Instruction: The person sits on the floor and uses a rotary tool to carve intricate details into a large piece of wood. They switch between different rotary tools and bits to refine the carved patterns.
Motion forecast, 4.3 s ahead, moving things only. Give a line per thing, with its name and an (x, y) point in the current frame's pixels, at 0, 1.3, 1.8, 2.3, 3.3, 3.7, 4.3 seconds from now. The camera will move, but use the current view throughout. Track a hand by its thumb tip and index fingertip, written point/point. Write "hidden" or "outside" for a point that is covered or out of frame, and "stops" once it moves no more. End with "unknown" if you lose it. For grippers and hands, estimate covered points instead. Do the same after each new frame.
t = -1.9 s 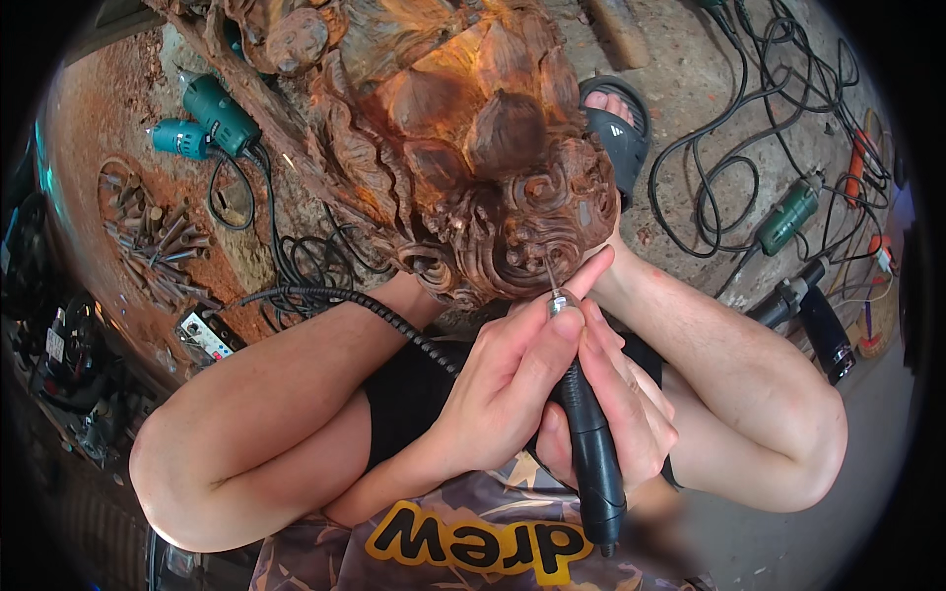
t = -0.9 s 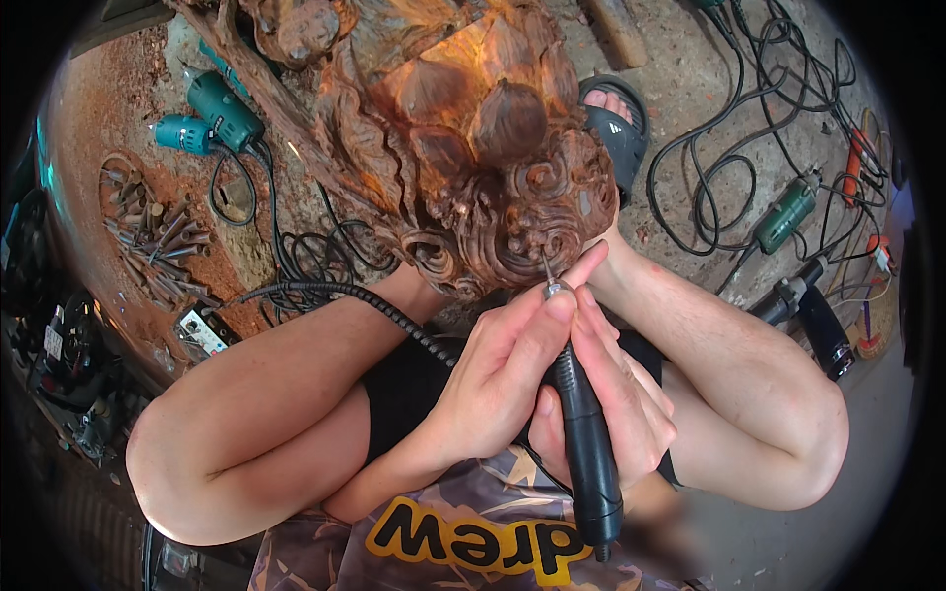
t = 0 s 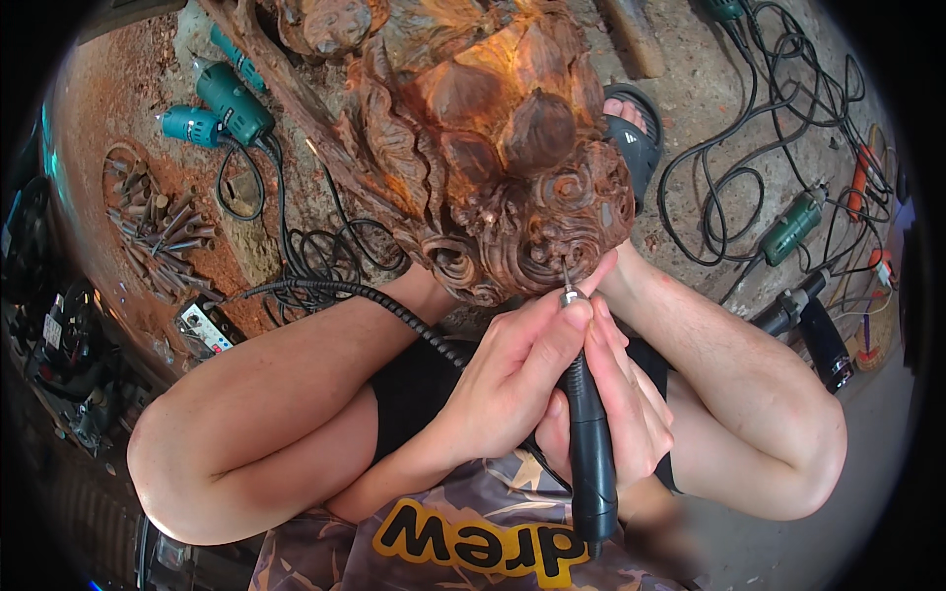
black rotary carving handpiece: (588, 421) (609, 417) (596, 421) (572, 420) (557, 408) (551, 405) (560, 410)
left hand: (571, 306)/(612, 342) (568, 313)/(611, 319) (559, 315)/(592, 269) (546, 309)/(602, 302) (525, 285)/(592, 299) (519, 277)/(587, 310) (517, 291)/(585, 287)
right hand: (551, 376)/(595, 316) (556, 395)/(595, 320) (545, 394)/(577, 325) (522, 413)/(564, 328) (514, 376)/(547, 303) (510, 372)/(545, 293) (515, 393)/(538, 313)

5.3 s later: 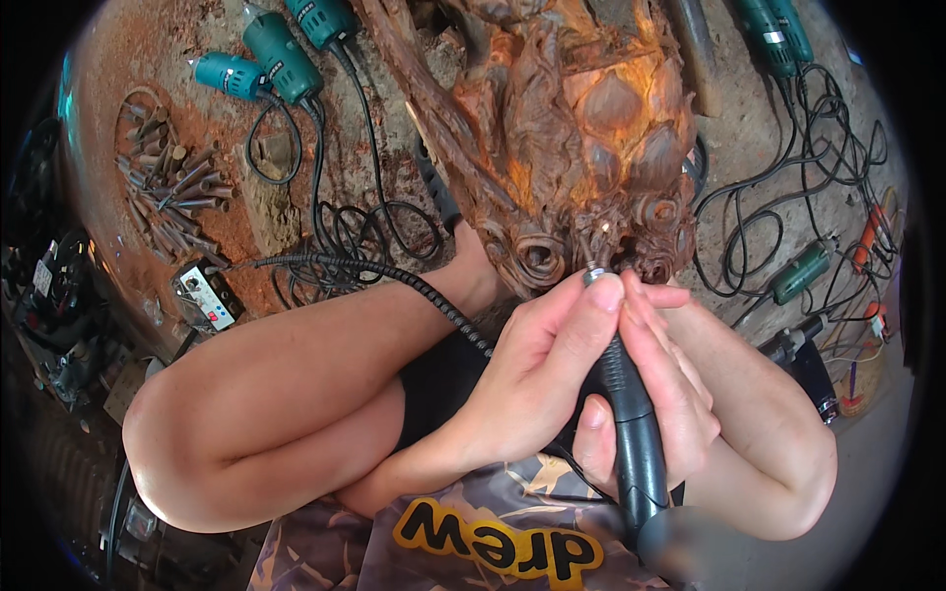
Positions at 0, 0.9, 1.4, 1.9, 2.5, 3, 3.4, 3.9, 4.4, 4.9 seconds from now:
black rotary carving handpiece: (631, 406) (634, 412) (625, 422) (627, 421) (627, 421) (630, 413) (635, 410) (639, 413) (644, 410) (651, 419)
left hand: (603, 279)/(652, 304) (607, 278)/(663, 304) (606, 289)/(667, 315) (594, 289)/(657, 322) (603, 290)/(659, 304) (612, 287)/(664, 299) (612, 283)/(668, 307) (615, 276)/(671, 319) (622, 282)/(672, 303) (628, 296)/(669, 324)
right hand: (586, 391)/(634, 300) (583, 391)/(631, 291) (587, 399)/(642, 311) (594, 402)/(647, 310) (571, 405)/(621, 319) (575, 398)/(633, 308) (577, 394)/(622, 303) (603, 404)/(654, 311) (619, 401)/(666, 305) (629, 397)/(670, 305)

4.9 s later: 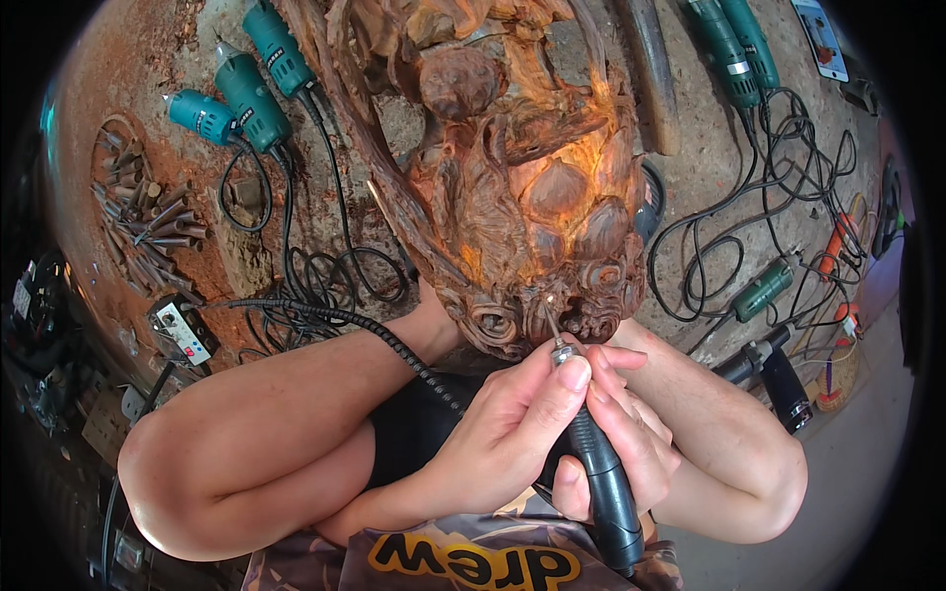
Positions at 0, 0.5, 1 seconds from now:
black rotary carving handpiece: (597, 458) (598, 457) (622, 487)
left hand: (571, 356)/(617, 369) (564, 353)/(608, 368) (622, 416)/(635, 405)
right hand: (578, 439)/(611, 361) (551, 447)/(589, 378) (586, 484)/(637, 432)

